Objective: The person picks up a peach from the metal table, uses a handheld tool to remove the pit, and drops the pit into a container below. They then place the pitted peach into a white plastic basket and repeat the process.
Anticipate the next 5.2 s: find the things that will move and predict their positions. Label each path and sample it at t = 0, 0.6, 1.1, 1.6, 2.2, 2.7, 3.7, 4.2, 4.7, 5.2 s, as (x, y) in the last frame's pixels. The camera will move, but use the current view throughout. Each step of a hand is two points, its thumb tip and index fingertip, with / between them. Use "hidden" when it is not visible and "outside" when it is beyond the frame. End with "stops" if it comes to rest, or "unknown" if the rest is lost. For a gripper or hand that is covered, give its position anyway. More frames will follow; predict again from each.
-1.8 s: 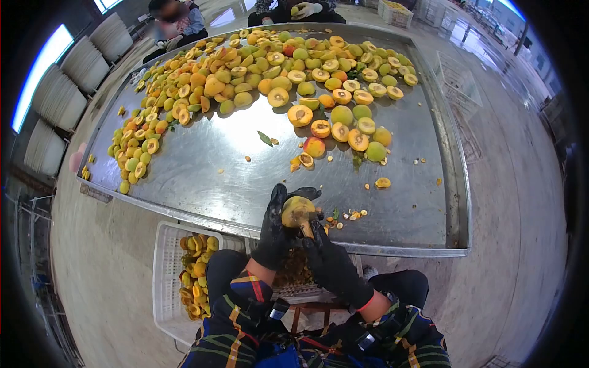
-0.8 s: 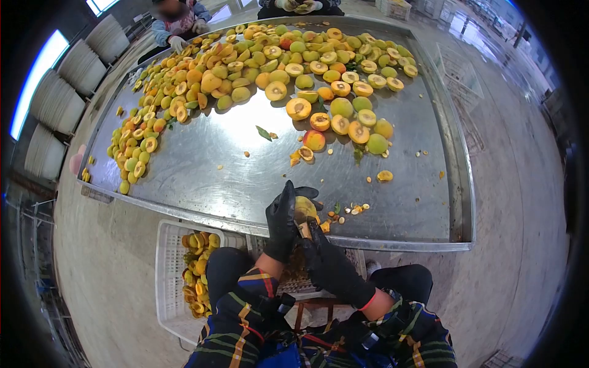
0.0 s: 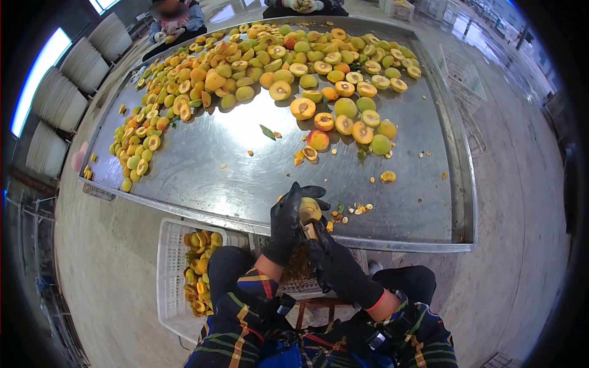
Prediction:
wooden-handled pitting tool: (309, 230) (311, 230) (308, 236) (311, 238) (315, 245) (306, 274) (311, 261) (344, 242) (313, 231) (306, 217)
yellow-green peach half: (309, 210) (302, 212) (304, 210) (309, 212) (314, 221) (294, 219) hidden hidden hidden hidden
red-blushed peach half: (318, 141) (318, 141) (318, 141) (318, 141) (318, 141) (318, 141) (323, 137) (324, 136) (292, 209) (294, 203)
left hand: (294, 187)/(320, 195) (288, 188)/(320, 192) (302, 201)/(311, 196) (294, 199)/(312, 195) (294, 203)/(323, 204) (273, 195)/(311, 199) (325, 146)/(309, 132) (326, 148)/(319, 129) (266, 188)/(303, 180) (278, 188)/(302, 180)
right hand: (312, 243)/(310, 231) (318, 242)/(310, 232) (321, 235)/(313, 242) (324, 239)/(317, 246) (325, 251)/(317, 257) (322, 290)/(308, 267) (331, 278)/(321, 255) (343, 262)/(347, 227) (312, 254)/(320, 221) (304, 239)/(311, 216)

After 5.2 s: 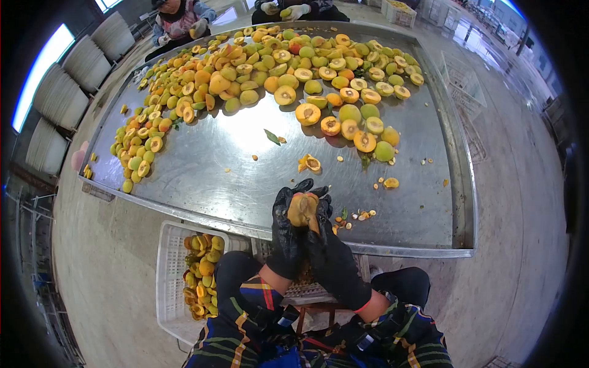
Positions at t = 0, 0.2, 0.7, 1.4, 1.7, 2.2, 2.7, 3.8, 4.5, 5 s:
wooden-handled pitting tool: (313, 223) (310, 223) (305, 228) (306, 232) (310, 233) (314, 238) (326, 248) (317, 279) (374, 223) (361, 222)
red-blushed peach half: (302, 209) (301, 209) (300, 210) (305, 212) (310, 214) (317, 218) (330, 223) hidden hidden hidden
large orange peach half: (307, 114) (307, 114) (307, 114) (307, 114) (307, 114) (307, 114) (307, 114) (307, 114) (323, 121) (337, 225)
left hand: (285, 194)/(308, 186) (286, 194)/(309, 185) (279, 193)/(303, 189) (287, 193)/(309, 192) (294, 192)/(316, 198) (304, 189)/(329, 206) (319, 207)/(333, 212) (227, 175)/(221, 166) (328, 128)/(317, 113) (312, 217)/(332, 205)
right hand: (311, 244)/(318, 221) (309, 247)/(315, 223) (303, 250)/(308, 230) (305, 254)/(312, 229) (312, 250)/(313, 230) (317, 252)/(315, 232) (344, 248)/(344, 265) (330, 299)/(318, 267) (370, 243)/(377, 213) (355, 239)/(371, 206)

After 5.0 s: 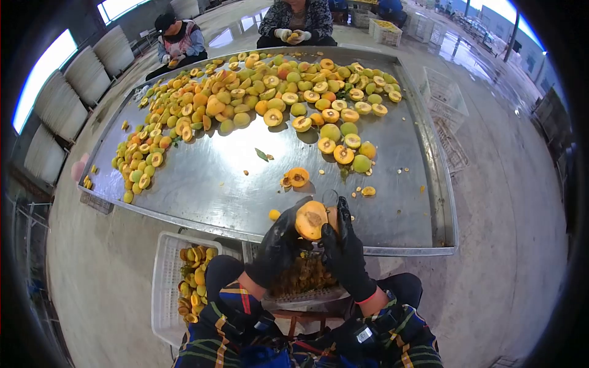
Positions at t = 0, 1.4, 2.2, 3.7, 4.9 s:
wooden-handled pitting tool: (332, 217) (291, 234) (294, 236) (296, 240) (298, 254)
large orange peach half: (311, 220) (286, 217) (291, 218) (299, 224) (299, 233)
left hand: (290, 214)/(309, 205) (273, 208)/(286, 197) (281, 207)/(294, 200) (287, 210)/(302, 208) (281, 217)/(311, 222)
right hand: (327, 231)/(341, 204) (291, 249)/(296, 225) (294, 252)/(298, 225) (298, 247)/(299, 258) (311, 275)/(298, 269)

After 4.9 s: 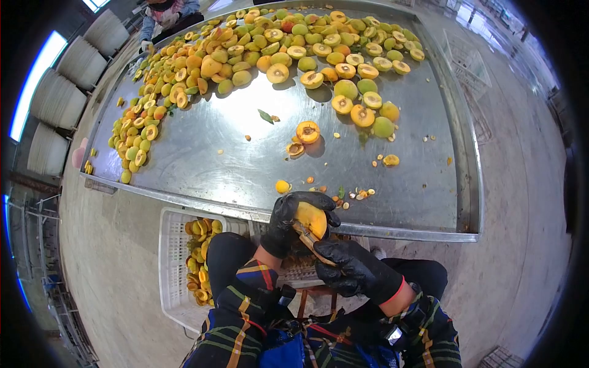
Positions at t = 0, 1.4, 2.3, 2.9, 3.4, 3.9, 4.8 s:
wooden-handled pitting tool: (309, 241) (344, 237) (341, 247) (360, 197) (353, 200) (315, 209) (299, 205)
large orange peach half: (311, 219) (253, 184) (175, 249) hidden hidden hidden hidden
orange-red peach half: (307, 132) (307, 132) (307, 132) (309, 126) (316, 165) (299, 193) (294, 185)
left hand: (288, 199)/(325, 202) (244, 188)/(256, 174) (156, 244)/(167, 240) (316, 134)/(300, 123) (299, 143)/(318, 141) (280, 174)/(306, 165) (272, 175)/(289, 162)
right hand: (324, 269)/(309, 259) (345, 225)/(327, 232) (342, 238)/(322, 237) (365, 207)/(352, 213) (350, 216)/(342, 205) (314, 228)/(318, 204) (297, 223)/(306, 201)

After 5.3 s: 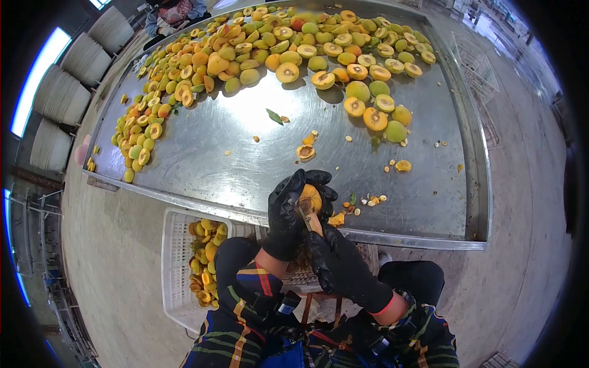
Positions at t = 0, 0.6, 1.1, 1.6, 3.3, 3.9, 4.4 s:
wooden-handled pitting tool: (312, 222) (317, 229) (312, 256) (322, 274) (349, 215) (324, 269) hidden
orange-red peach half: (310, 198) (317, 207) (313, 224) hidden hidden hidden hidden
large yellow peach half: (323, 80) (323, 80) (323, 80) (323, 80) (320, 195) (274, 179) (264, 188)
left hand: (293, 176)/(320, 178) (305, 180)/(333, 193) (301, 191)/(329, 216) (191, 243)/(187, 237) (301, 190)/(316, 170) (246, 164)/(283, 151) (239, 171)/(274, 156)
right hand: (312, 243)/(308, 232) (324, 244)/(321, 254) (337, 272)/(321, 273) (341, 288)/(323, 267) (348, 236)/(361, 196) (340, 278)/(328, 282) (341, 283)/(330, 283)

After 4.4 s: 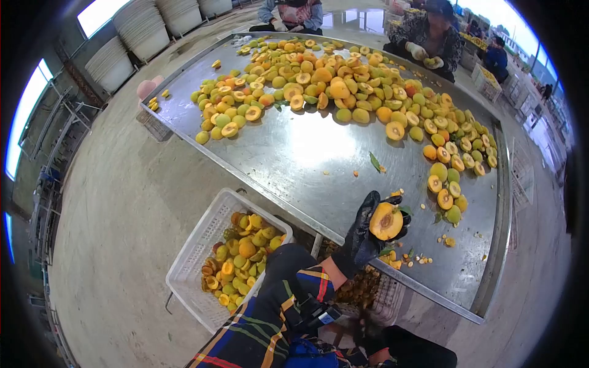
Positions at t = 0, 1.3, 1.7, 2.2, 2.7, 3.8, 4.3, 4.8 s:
large yellow peach half: (386, 221) (404, 229) (406, 231) (405, 232) (403, 233) (411, 240) stops
left hand: (369, 199)/(397, 200) (391, 210)/(412, 207) (393, 212)/(413, 210) (397, 219)/(408, 214) (394, 219)/(403, 214) (407, 221)/(414, 225) stops
right hand: (367, 318)/(355, 315) (396, 266)/(410, 245) (393, 264)/(404, 246) (391, 264)/(403, 246) (391, 265)/(402, 248) (396, 269)/(404, 250) (400, 268)/(400, 252) (400, 270)/(396, 256)

